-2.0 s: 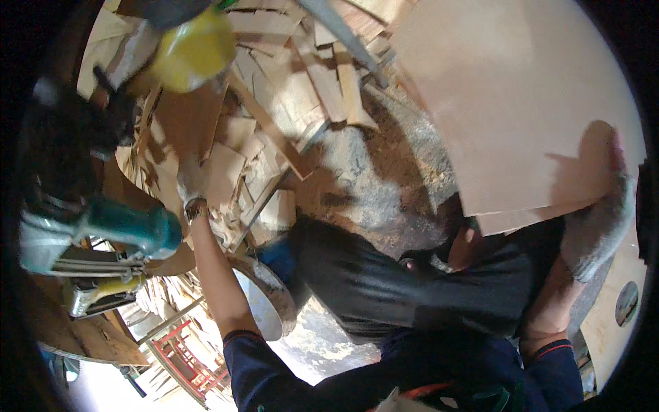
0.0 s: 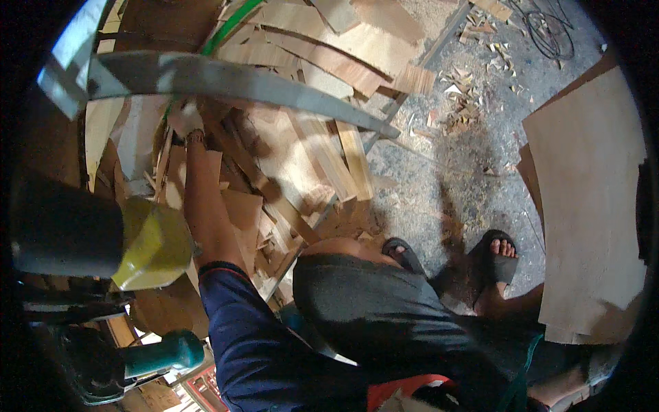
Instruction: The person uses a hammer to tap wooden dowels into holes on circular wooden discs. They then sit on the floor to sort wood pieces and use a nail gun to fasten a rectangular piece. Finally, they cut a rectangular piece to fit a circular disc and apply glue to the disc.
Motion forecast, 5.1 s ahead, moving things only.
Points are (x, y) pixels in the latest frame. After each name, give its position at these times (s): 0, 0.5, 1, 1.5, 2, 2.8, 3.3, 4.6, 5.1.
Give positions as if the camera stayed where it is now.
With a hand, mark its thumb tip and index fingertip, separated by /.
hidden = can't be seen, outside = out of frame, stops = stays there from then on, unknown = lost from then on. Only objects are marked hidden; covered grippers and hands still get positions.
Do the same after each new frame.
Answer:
stack of pale plywood sheets: hidden hidden (566, 191) (534, 179) (562, 188) (579, 289) (574, 370) hidden hidden
reddish wood-grain veneer sheet: hidden hidden (162, 156) (225, 187) (227, 145) (274, 148) outside hidden hidden
left hand: (202, 101)/(193, 103) (201, 98)/(195, 100) (140, 195)/(134, 194) (166, 204)/(158, 205) (176, 132)/(166, 135) (263, 172)/(254, 173) outside unknown

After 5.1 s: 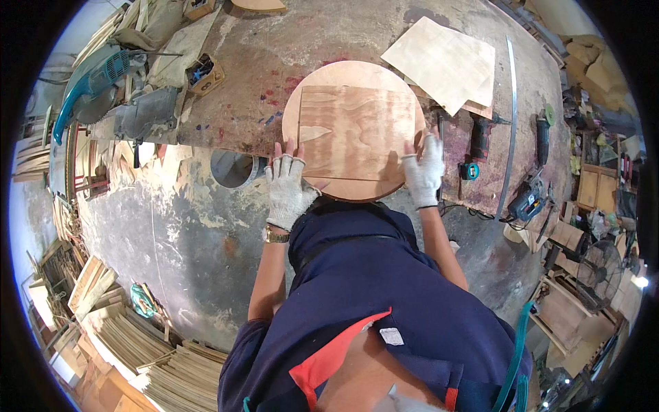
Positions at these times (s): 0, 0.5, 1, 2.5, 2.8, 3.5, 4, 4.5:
reddish wood-grain veneer sheet: (355, 134) (354, 126) (355, 130) (353, 129) (353, 128) (356, 123) (357, 125) (362, 122)
left hand: (325, 183)/(299, 145) (327, 171)/(306, 140) (309, 166)/(306, 145) (304, 173)/(310, 155) (310, 166)/(309, 156) (364, 148)/(351, 114) (363, 148)/(349, 116) (351, 139)/(341, 108)
right hand: (409, 144)/(430, 129) (396, 141)/(415, 125) (406, 138)/(419, 123) (414, 131)/(412, 119) (417, 133)/(414, 121) (412, 133)/(411, 121) (411, 132)/(417, 130) (417, 134)/(422, 137)

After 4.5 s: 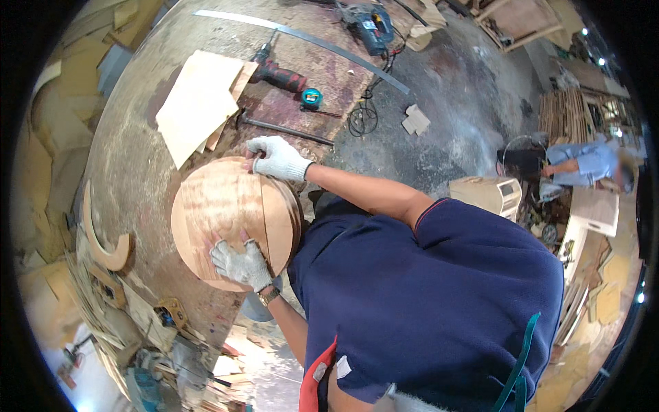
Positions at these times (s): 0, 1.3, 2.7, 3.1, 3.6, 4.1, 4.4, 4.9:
reddish wood-grain veneer sheet: (227, 218) (232, 224) (222, 237) (217, 243) (224, 252) (251, 268) (256, 274) (219, 190)
large black scissors: hidden hidden (266, 171) (263, 177) (281, 171) (269, 190) (279, 184) (280, 145)
left hand: (241, 230)/(212, 232) (230, 213)/(181, 222) (189, 251)/(189, 266) (181, 253)/(171, 261) (193, 256)/(182, 269) (242, 243)/(209, 241) (247, 244)/(213, 244) (224, 260)/(218, 265)
right hand: (249, 164)/(255, 156) (378, 89)/(371, 99) (264, 193)/(282, 184) (265, 202)/(276, 193) (281, 194)/(298, 185) (282, 219)/(285, 195) (285, 207)/(298, 188) (285, 172)/(290, 175)

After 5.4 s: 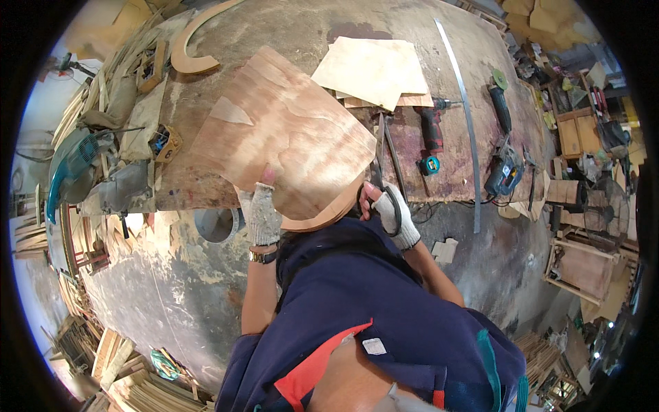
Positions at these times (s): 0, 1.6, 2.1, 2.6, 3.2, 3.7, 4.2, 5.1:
reddish wood-grain veneer sheet: (283, 134) (271, 188) (258, 200) (271, 198) (273, 224) (276, 214) (272, 214) (275, 220)
large black scissors: (380, 173) (358, 181) (358, 206) (358, 195) (346, 187) (366, 184) (365, 180) (360, 180)
left hand: (273, 186)/(260, 165) (232, 200)/(223, 177) (227, 205)/(228, 181) (243, 212)/(247, 185) (253, 226)/(253, 203) (257, 199)/(246, 183) (262, 196)/(245, 178) (258, 183)/(244, 175)
right hand: (363, 183)/(365, 201) (348, 196)/(364, 197) (362, 218)/(364, 216) (357, 217)/(359, 215) (341, 208)/(358, 199) (361, 200)/(367, 196) (366, 191)/(375, 188) (360, 198)/(373, 194)

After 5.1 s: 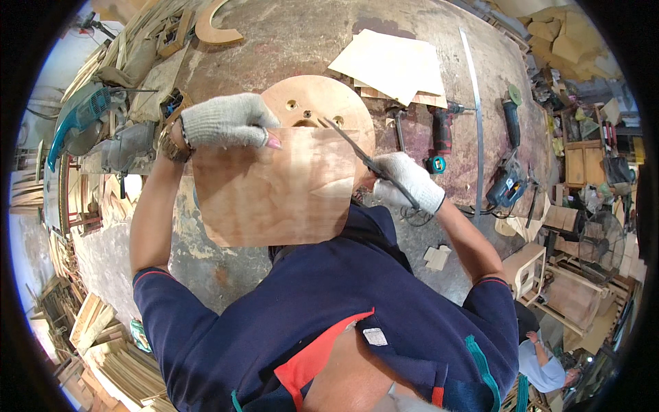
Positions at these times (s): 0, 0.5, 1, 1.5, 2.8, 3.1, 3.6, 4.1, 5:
reddish wood-grain veneer sheet: (280, 186) (279, 189) (213, 111) (217, 119) (314, 138) (315, 140) (303, 139) (315, 123) (315, 123)
large black scissors: (369, 163) (365, 151) (450, 165) (450, 175) stops
left hand: (270, 146)/(256, 138) (279, 147)/(256, 136) (171, 136)/(174, 125) (184, 156)/(183, 150) (280, 168)/(265, 156) (284, 136)/(271, 115) (273, 179)/(256, 148) (307, 291)/(316, 282) (336, 351)/(345, 350)
right hand: (367, 182)/(379, 180) (365, 169)/(370, 166) (440, 174)/(445, 178) (328, 130)/(335, 105) (359, 166)/(383, 148) (332, 185)/(356, 165) (339, 162)/(356, 141) (354, 301)/(352, 291) (324, 407)/(325, 401)

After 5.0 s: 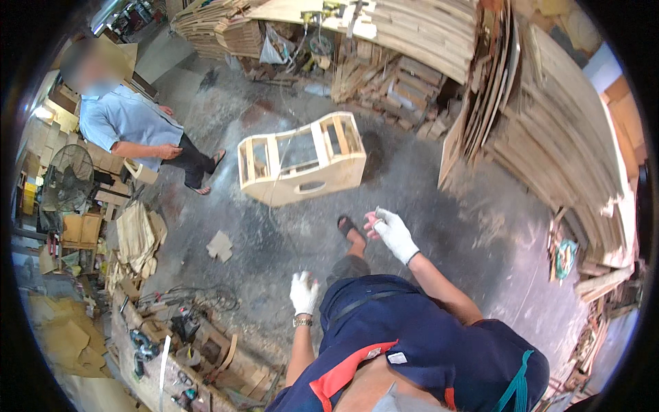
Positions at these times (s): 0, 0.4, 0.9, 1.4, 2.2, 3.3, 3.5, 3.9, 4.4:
yellow and black nail gun: (310, 20) (310, 20) (310, 20) (314, 13) (277, 197) outside outside outside outside
left hand: (317, 283)/(308, 274) (315, 209)/(298, 201) (372, 267)/(377, 269) (453, 196)/(457, 203) (391, 268)/(394, 269) (292, 400)/(287, 409) outside outside outside
right hand: (370, 216)/(366, 217) (371, 107)/(368, 111) (306, 40)/(307, 48) (302, 26)/(300, 30) (305, 173)/(316, 182) outside (253, 408)/(241, 411) outside outside

